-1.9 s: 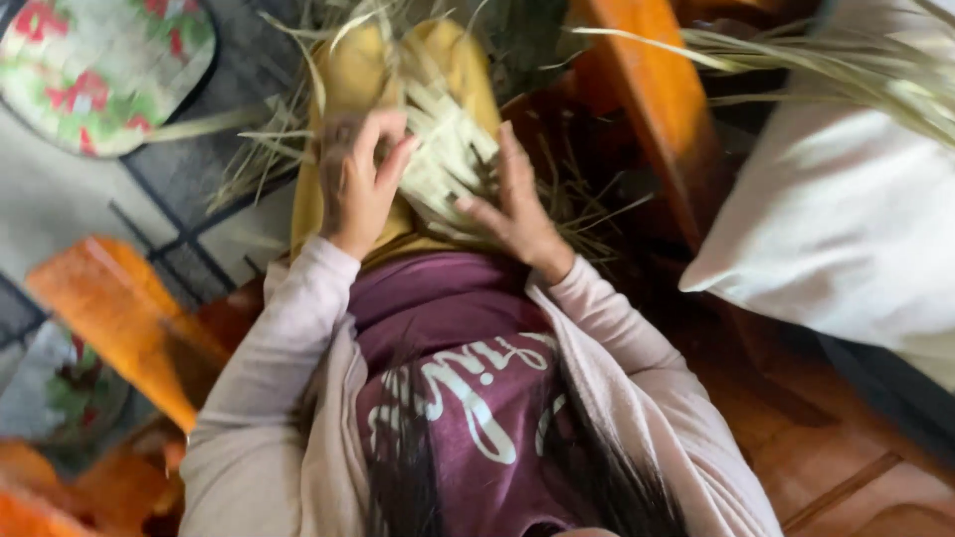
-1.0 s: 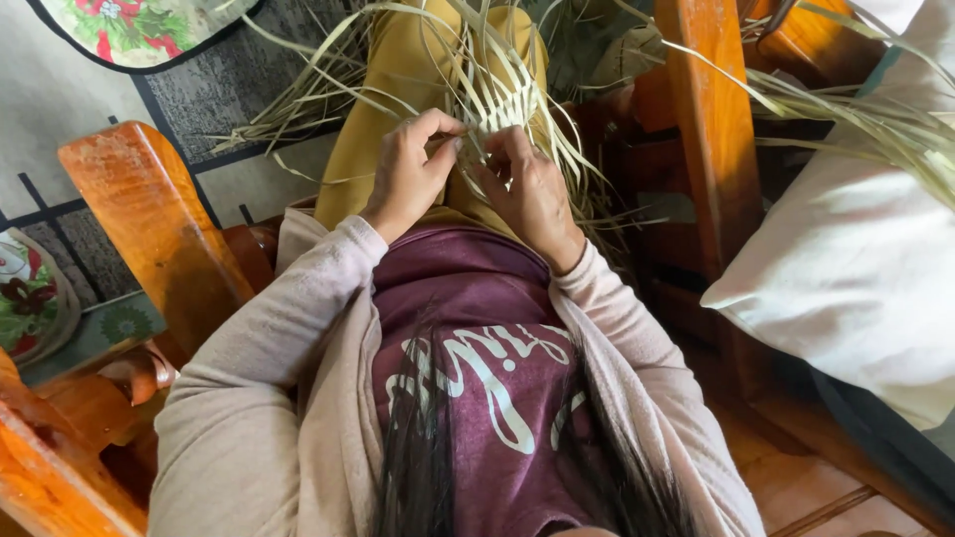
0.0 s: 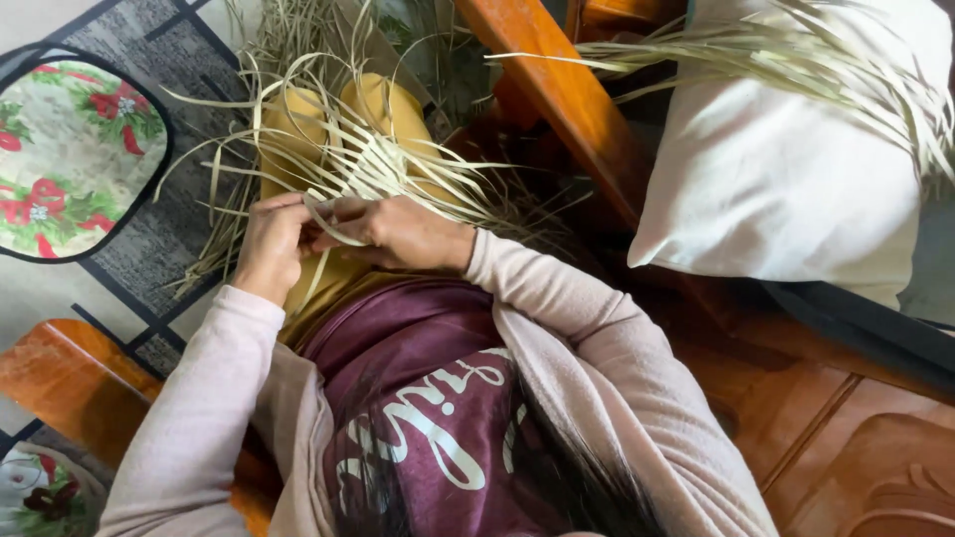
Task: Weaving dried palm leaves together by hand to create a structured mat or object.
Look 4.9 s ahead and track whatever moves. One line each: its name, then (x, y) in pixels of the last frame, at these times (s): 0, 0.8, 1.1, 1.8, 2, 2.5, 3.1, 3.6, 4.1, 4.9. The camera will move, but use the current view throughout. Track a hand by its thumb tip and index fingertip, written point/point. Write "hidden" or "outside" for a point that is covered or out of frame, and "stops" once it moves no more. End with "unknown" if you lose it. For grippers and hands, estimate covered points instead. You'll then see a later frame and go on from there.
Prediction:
partly woven palm leaf mat: (373, 169) (360, 193) (355, 184) (370, 187) (344, 176) (357, 183) (372, 203) (370, 200) (392, 190) (392, 190)
left hand: (328, 206)/(328, 208) (334, 212)/(328, 220) (339, 213)/(336, 221) (234, 124)/(244, 133) (184, 138)/(192, 145) (343, 219)/(337, 218) (302, 254)/(308, 295) (277, 108)/(234, 117) (427, 205)/(467, 253) (653, 383)/(680, 382)
right hand: (333, 259)/(328, 246) (649, 76)/(563, 33) (351, 236)/(341, 208) (407, 268)/(385, 244) (461, 247)/(445, 239) (441, 173)/(452, 98) (445, 299)/(448, 201) (456, 275)/(452, 240) (734, 150)/(733, 131) (826, 94)/(820, 74)

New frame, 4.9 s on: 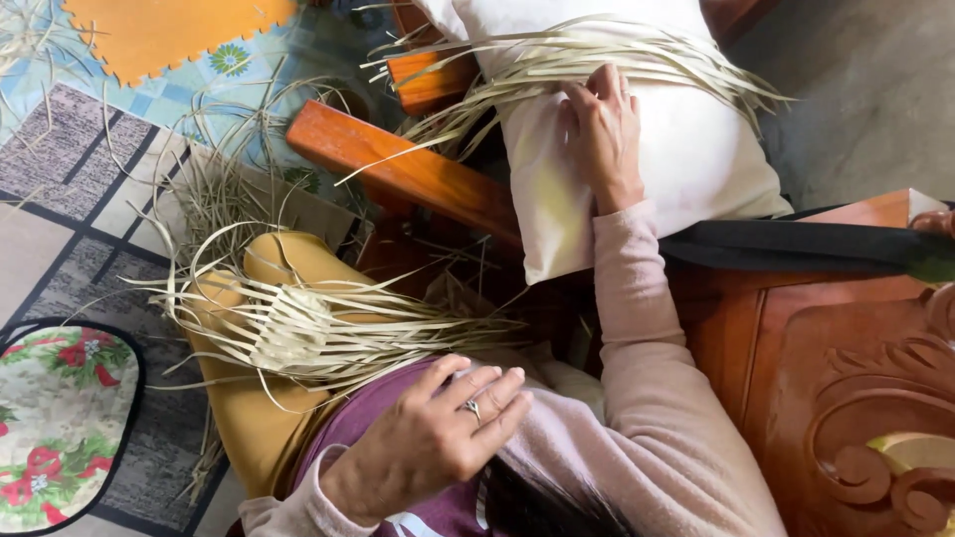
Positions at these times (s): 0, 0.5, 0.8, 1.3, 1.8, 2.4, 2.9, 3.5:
dried palm leaf strip: hidden hidden (357, 302) (295, 341) (277, 339) (226, 379) (253, 343) (398, 151)
left hand: (501, 410)/(523, 398) (470, 350)/(483, 317) (345, 353)/(374, 277) (241, 296)/(281, 272) (180, 316)/(206, 283) (2, 401)/(43, 355) outside/(17, 398) outside
right hand: (576, 100)/(564, 89) (507, 190)/(515, 181) (330, 369)/(326, 354) (319, 354)/(333, 374) (335, 377)/(335, 382) (346, 349)/(348, 354) (370, 309)/(366, 307) (410, 175)/(400, 184)

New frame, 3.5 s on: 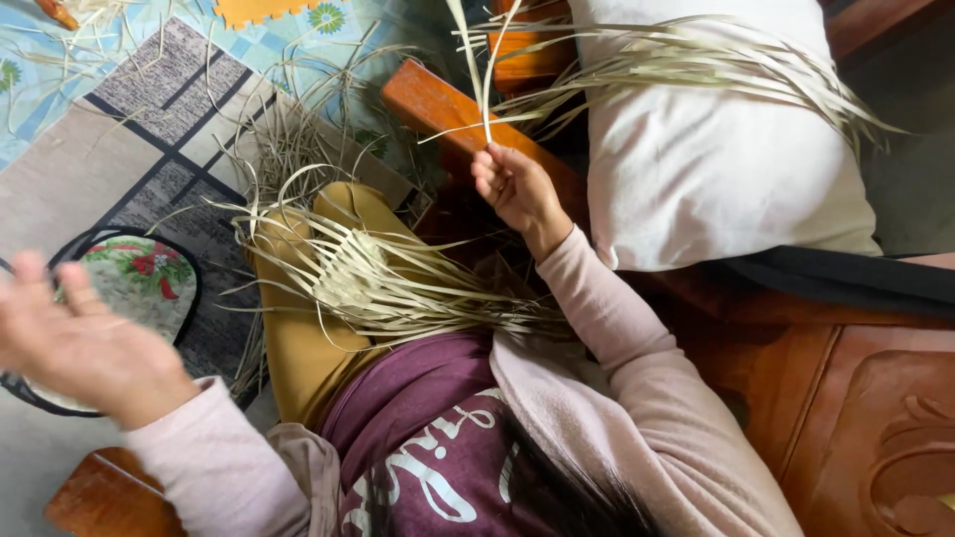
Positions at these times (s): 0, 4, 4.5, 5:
right hand: (492, 146)/(481, 152) (721, 69)/(733, 58) (701, 81)/(722, 68) (674, 84)/(685, 70)

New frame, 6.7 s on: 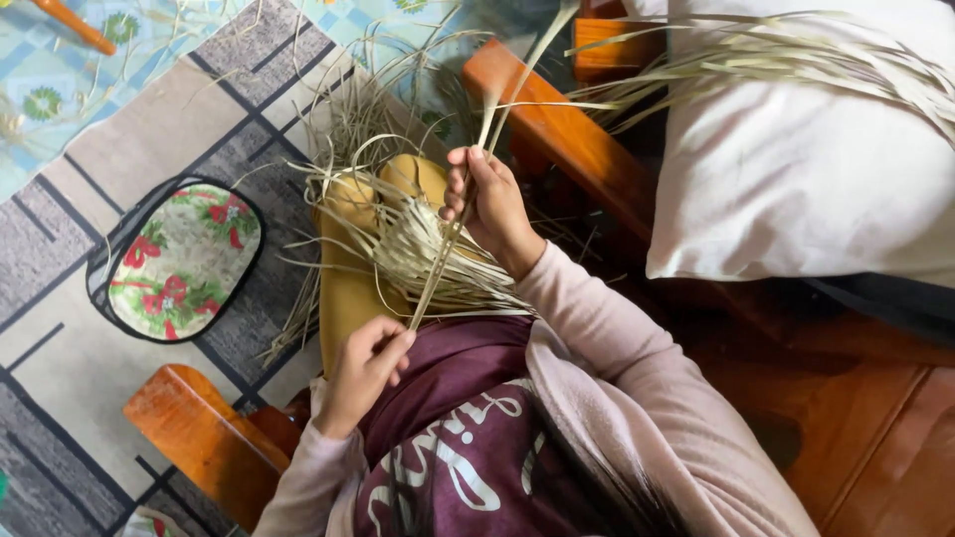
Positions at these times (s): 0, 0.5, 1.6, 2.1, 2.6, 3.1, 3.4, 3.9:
dried palm leaf strip: (452, 239) (433, 255) (440, 275) (410, 280) (410, 277) (207, 205) (292, 247) (407, 211)
left hand: (413, 335)/(413, 344) (326, 418)/(334, 418) (345, 389)/(347, 396) (285, 440)/(290, 440) (291, 423)/(293, 425) (173, 328)/(179, 346) (300, 259)/(302, 269) (399, 277)/(394, 280)
right hand: (472, 148)/(451, 156) (489, 123)/(472, 133) (506, 115)/(485, 118) (510, 114)/(491, 120) (568, 80)/(527, 103) unknown

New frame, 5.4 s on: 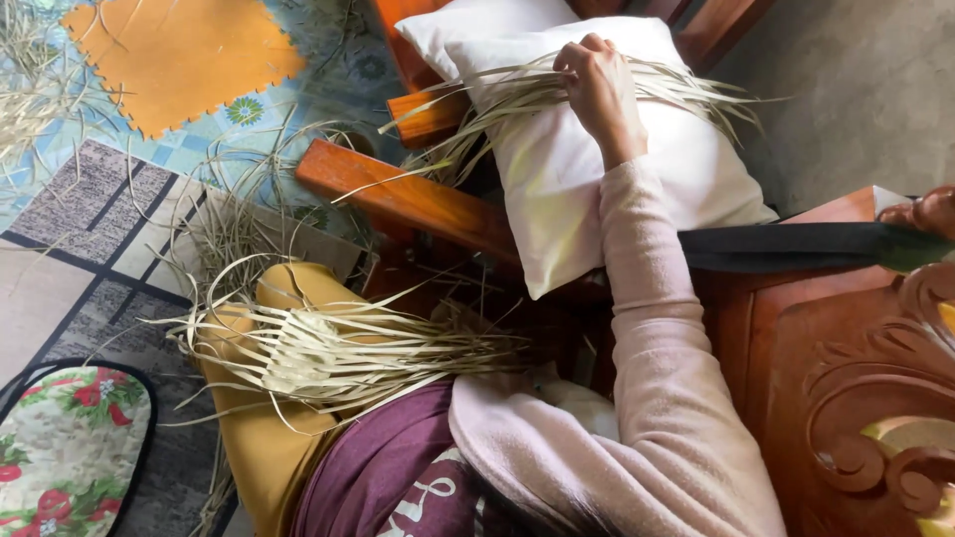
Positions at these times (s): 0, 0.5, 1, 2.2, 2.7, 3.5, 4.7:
dried palm leaf strip: hidden hidden (546, 68) (170, 423) (147, 448) (79, 462) (273, 343)
right hand: (565, 76)/(559, 72) (556, 80)/(559, 82) (532, 68)/(542, 69) (323, 467)/(318, 463) (353, 436)/(346, 436) (296, 394)/(301, 389) (304, 322)/(295, 326)

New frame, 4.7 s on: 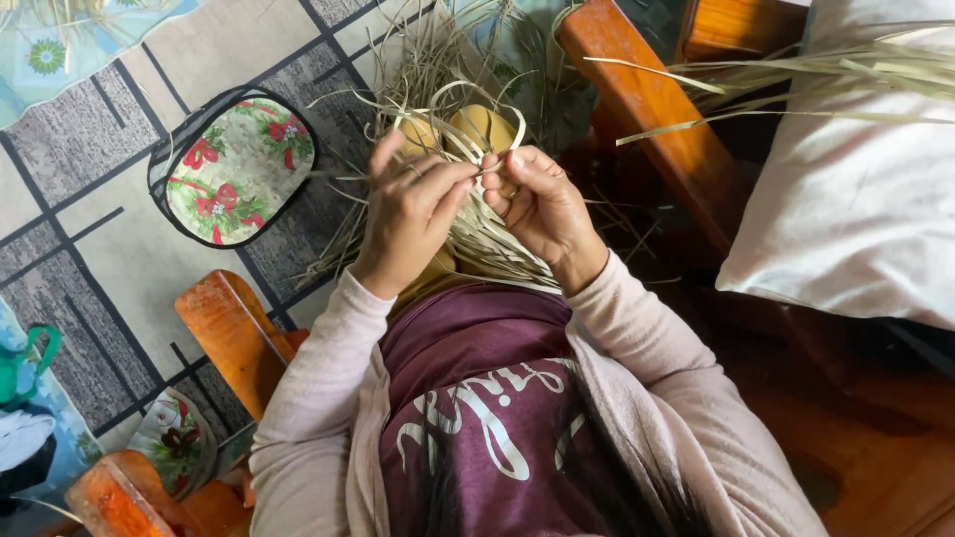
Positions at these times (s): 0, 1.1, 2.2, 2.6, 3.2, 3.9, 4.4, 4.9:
dried palm leaf strip: (485, 161) (475, 165) (537, 122) (531, 127) (511, 132) (487, 155) (500, 155) (502, 135)
left hand: (470, 180)/(478, 166) (468, 195)/(469, 197) (435, 187)/(436, 179) (445, 192)/(439, 192) (448, 190)/(439, 193) (443, 191)/(446, 195) (449, 193)/(444, 192) (459, 195)/(453, 193)
right hand: (514, 160)/(504, 159) (489, 164)/(477, 172) (466, 167)/(481, 164) (462, 173)/(474, 172) (436, 169)/(444, 174) (458, 209)/(449, 202) (459, 207)/(468, 206) (454, 175)/(459, 186)

